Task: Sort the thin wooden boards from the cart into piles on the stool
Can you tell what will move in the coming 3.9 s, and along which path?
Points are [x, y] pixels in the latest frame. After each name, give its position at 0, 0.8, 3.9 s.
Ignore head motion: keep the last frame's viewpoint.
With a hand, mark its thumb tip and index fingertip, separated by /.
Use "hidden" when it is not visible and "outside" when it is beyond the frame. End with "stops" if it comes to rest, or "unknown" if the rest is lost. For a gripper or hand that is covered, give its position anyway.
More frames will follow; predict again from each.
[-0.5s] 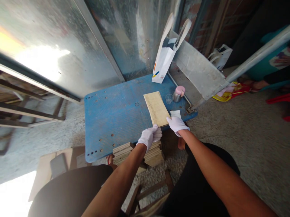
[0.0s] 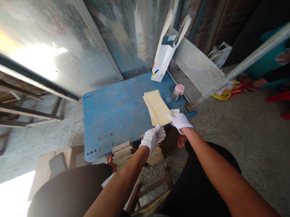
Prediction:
thin pale wooden board: [159, 108] [162, 117] [170, 137]
left hand: [161, 124]/[162, 130] [153, 113]/[158, 114] [156, 168]/[156, 162]
right hand: [167, 115]/[170, 120] [170, 123]/[169, 123] [169, 125]/[174, 122]

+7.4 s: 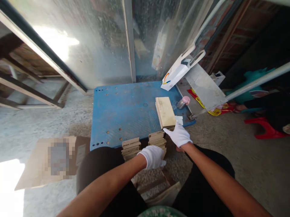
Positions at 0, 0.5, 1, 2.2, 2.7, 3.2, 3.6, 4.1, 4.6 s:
thin pale wooden board: [166, 112] [166, 112] [166, 108] [160, 122] [169, 127] [178, 136] [181, 133] [171, 130] [173, 129]
left hand: [165, 165]/[161, 158] [158, 148]/[153, 145] [158, 144]/[154, 142] [164, 122]/[163, 124] [171, 133]/[170, 136] [172, 152]/[173, 153] [168, 160]/[166, 156] [163, 158]/[161, 155] [163, 157]/[162, 154]
right hand: [165, 129]/[178, 121] [160, 120]/[174, 112] [161, 120]/[173, 111] [161, 137]/[170, 122] [175, 115]/[174, 111] [185, 134]/[181, 136] [190, 133]/[187, 134] [179, 132]/[176, 131] [178, 131]/[176, 130]

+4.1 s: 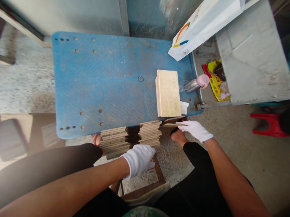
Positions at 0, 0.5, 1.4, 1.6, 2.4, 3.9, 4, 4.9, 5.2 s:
thin pale wooden board: [169, 93] [169, 93] [169, 93] [169, 93] [169, 92] [171, 111] [173, 112] [168, 134] [175, 147]
left hand: [154, 164]/[152, 156] [153, 163]/[152, 155] [152, 159]/[150, 153] [151, 157]/[150, 153] [151, 154]/[148, 149] [168, 129]/[169, 126] [170, 126]/[170, 122] [168, 138]/[168, 137] [169, 154]/[168, 161]
right hand: [180, 128]/[177, 123] [178, 124]/[176, 121] [180, 119]/[181, 116] unknown

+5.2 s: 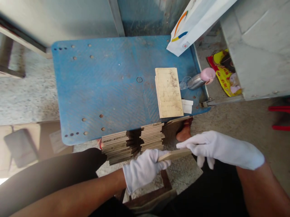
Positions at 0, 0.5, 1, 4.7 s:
thin pale wooden board: [177, 155] [187, 169] [191, 141] hidden
left hand: [171, 162]/[171, 170] [173, 180]/[181, 170] [155, 183]/[155, 168] [150, 171]/[151, 162]
right hand: [188, 151]/[178, 145] [198, 177]/[186, 160] [206, 150]/[199, 141] [151, 118]/[163, 100]

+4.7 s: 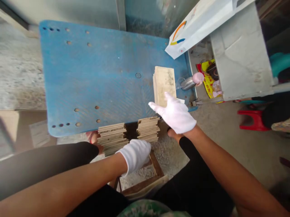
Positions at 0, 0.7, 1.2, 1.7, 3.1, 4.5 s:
thin wooden board with dark specks: [166, 86] [164, 88] [173, 95] [155, 140] [185, 159] [170, 120]
left hand: [147, 158]/[147, 151] [145, 154]/[143, 147] [166, 137]/[163, 133] [163, 127]/[161, 128] [154, 164]/[153, 150] [143, 155]/[143, 152]
right hand: [152, 109]/[162, 95] [156, 99]/[176, 89] [172, 104]/[179, 96] [156, 155]/[173, 133] [215, 166]/[207, 153] [175, 123]/[174, 119]

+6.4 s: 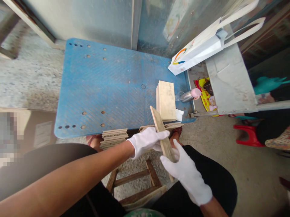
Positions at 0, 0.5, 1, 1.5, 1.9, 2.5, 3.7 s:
thin pale wooden board: [163, 137] [176, 146] [186, 170] [182, 147] [171, 136] hidden [166, 127]
left hand: [170, 132]/[171, 138] [169, 159]/[168, 164] [164, 173]/[169, 159] [152, 171]/[149, 165] [149, 164]/[149, 158] [146, 161]/[148, 156] [156, 151]/[153, 146]

